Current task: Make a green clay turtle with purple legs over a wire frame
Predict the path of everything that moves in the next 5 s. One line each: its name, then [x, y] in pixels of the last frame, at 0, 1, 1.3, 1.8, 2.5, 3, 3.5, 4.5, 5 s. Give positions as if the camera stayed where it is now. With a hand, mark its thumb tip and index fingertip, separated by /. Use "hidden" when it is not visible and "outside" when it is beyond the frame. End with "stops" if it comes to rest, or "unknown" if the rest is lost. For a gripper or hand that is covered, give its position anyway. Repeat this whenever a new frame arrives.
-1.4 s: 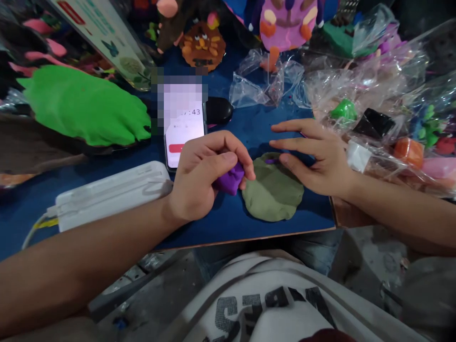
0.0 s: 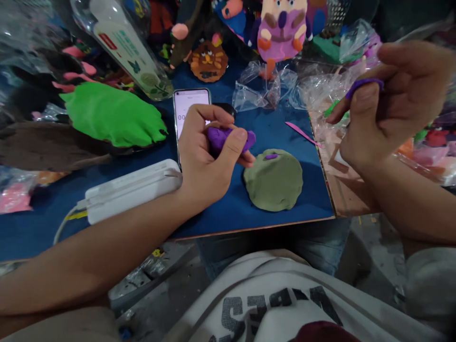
large purple clay lump: [228, 141] [248, 172] [241, 170] [239, 163] [253, 162] [259, 160] [231, 136] [240, 128] [244, 155]
purple clay strip: [364, 85] [278, 173] [288, 161] [284, 148] [272, 167] hidden hidden [298, 143] [298, 139]
left hand: [252, 131]/[242, 127] [290, 189]/[269, 167] [269, 167]/[251, 175] [276, 161]/[263, 158] [252, 147]/[255, 141] [278, 179]/[270, 129] [243, 127]/[247, 133] [274, 119]/[263, 125] [257, 161]/[257, 164]
right hand: [349, 104]/[320, 95] [272, 182]/[259, 153] [283, 161]/[272, 149] [285, 154]/[278, 134] [273, 172]/[262, 158] [272, 171]/[259, 143] unknown

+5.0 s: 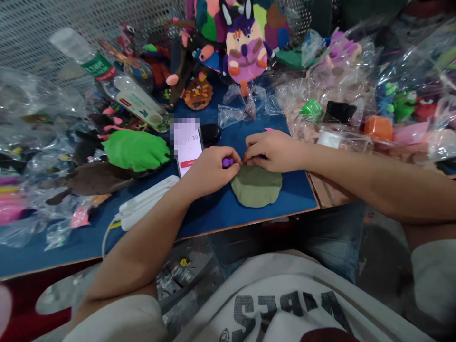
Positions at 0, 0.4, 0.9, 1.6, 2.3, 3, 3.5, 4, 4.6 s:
large purple clay lump: [227, 162] [228, 165] [228, 169] [224, 167] [215, 185] [209, 164] [225, 177] [229, 181] hidden
tiny purple clay bit: [252, 155] [255, 151] [254, 166] [254, 163] [254, 160] [250, 158] [249, 165] stops
left hand: [239, 166]/[241, 168] [238, 170]/[242, 171] [238, 173]/[242, 175] [232, 148]/[235, 160] [233, 192]/[244, 190] [232, 146]/[228, 160] [244, 184]/[239, 158] [242, 184]/[243, 154] [244, 187]/[245, 168]
right hand: [250, 161]/[247, 166] [250, 141]/[256, 147] [247, 142]/[256, 150] [244, 171]/[219, 136] [252, 152]/[251, 157] [247, 150]/[242, 144] [259, 179]/[252, 161] [258, 194]/[243, 173] [261, 176]/[258, 167]

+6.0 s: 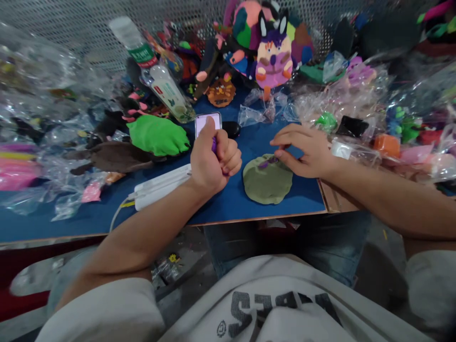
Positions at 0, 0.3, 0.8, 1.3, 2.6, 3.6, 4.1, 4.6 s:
large purple clay lump: [214, 144] [247, 154] [277, 276] [277, 298] [247, 303] [267, 332] outside outside
purple clay leg: hidden hidden hidden hidden [406, 272] [315, 290] [305, 314] [310, 333]
left hand: [204, 107]/[224, 155] [249, 162]/[250, 124] [291, 310]/[276, 239] [312, 337]/[295, 288] [260, 289]/[256, 275] [286, 327]/[284, 293] outside outside/[291, 341]
right hand: [278, 156]/[270, 145] [285, 180]/[276, 143] [274, 286]/[271, 269] [287, 298]/[273, 284] [426, 263]/[395, 266] [318, 274]/[302, 271] [334, 318]/[260, 250] [341, 333]/[259, 283]

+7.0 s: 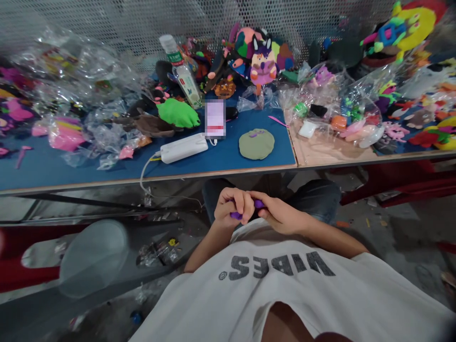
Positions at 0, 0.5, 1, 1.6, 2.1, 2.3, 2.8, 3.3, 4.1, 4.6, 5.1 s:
large purple clay lump: [236, 216] [226, 181] [235, 184] [233, 188] [248, 190] [258, 201] [253, 214] [233, 217] [245, 231] [249, 228] hidden
purple clay leg: [259, 204] [281, 133] [274, 135] stops
purple clay leg: hidden hidden hidden hidden hidden hidden hidden [289, 180] hidden hidden [276, 217]
left hand: [245, 208]/[239, 215] [233, 170]/[234, 171] [240, 165]/[239, 153] [235, 170]/[243, 159] [241, 187]/[247, 176] [254, 202]/[263, 187] [270, 221]/[259, 222] [238, 203]/[242, 198] [254, 216]/[247, 231] [263, 216]/[257, 237] [275, 243]/[269, 249]
right hand: [259, 211]/[247, 190] [282, 139]/[279, 130] [278, 135]/[269, 132] [272, 152]/[269, 122] [257, 206]/[251, 187] [263, 208]/[253, 199] [264, 219]/[255, 214] [290, 181]/[287, 176] [265, 214]/[245, 199] [272, 221]/[247, 190] [296, 221]/[248, 186]

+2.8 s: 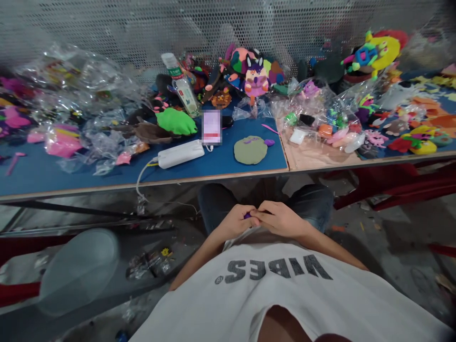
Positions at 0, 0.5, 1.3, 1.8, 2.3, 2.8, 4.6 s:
large purple clay lump: [247, 216] [228, 218] [239, 231] [243, 228] hidden hidden [255, 225]
purple clay leg: hidden [281, 182] hidden hidden [267, 216] [261, 209] [260, 206]
left hand: [263, 222]/[253, 225] [232, 205]/[236, 200] [247, 215]/[241, 231] [255, 215]/[251, 237] [267, 240]/[262, 248] [265, 235]/[258, 244] [272, 233]/[264, 232]
right hand: [258, 220]/[250, 216] [282, 183]/[279, 179] [258, 213]/[239, 200] [264, 219]/[241, 192] [284, 217]/[242, 187] [270, 220]/[236, 188] [274, 224]/[237, 188]

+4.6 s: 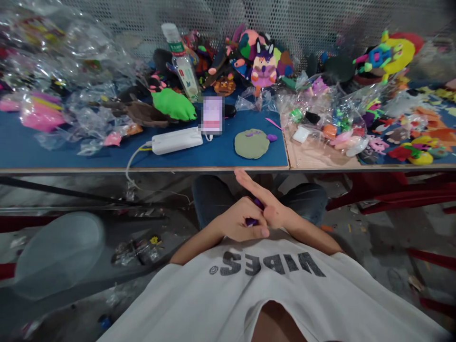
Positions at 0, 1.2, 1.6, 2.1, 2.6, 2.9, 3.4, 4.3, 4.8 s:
large purple clay lump: [252, 222] [229, 201] [229, 197] [229, 192] [250, 197] [247, 201] [209, 190] [248, 196] [230, 201]
purple clay leg: [259, 203] [263, 154] [267, 155] stops
small purple clay piece: hidden hidden hidden hidden hidden hidden [338, 174] [313, 178] [300, 181]
left hand: [270, 232]/[260, 230] [244, 199]/[241, 210] [234, 192]/[235, 205] [233, 194]/[230, 187] [257, 201]/[256, 186] [257, 204]/[259, 194] [208, 179]/[216, 187] [249, 199]/[254, 177] [235, 192]/[244, 199]
right hand: [274, 223]/[237, 183] [264, 159]/[261, 154] [263, 168]/[283, 132] [283, 164]/[288, 143] [255, 205]/[250, 192] [254, 208]/[247, 197] [345, 176]/[338, 173] [258, 203]/[245, 189] [296, 180]/[287, 178]

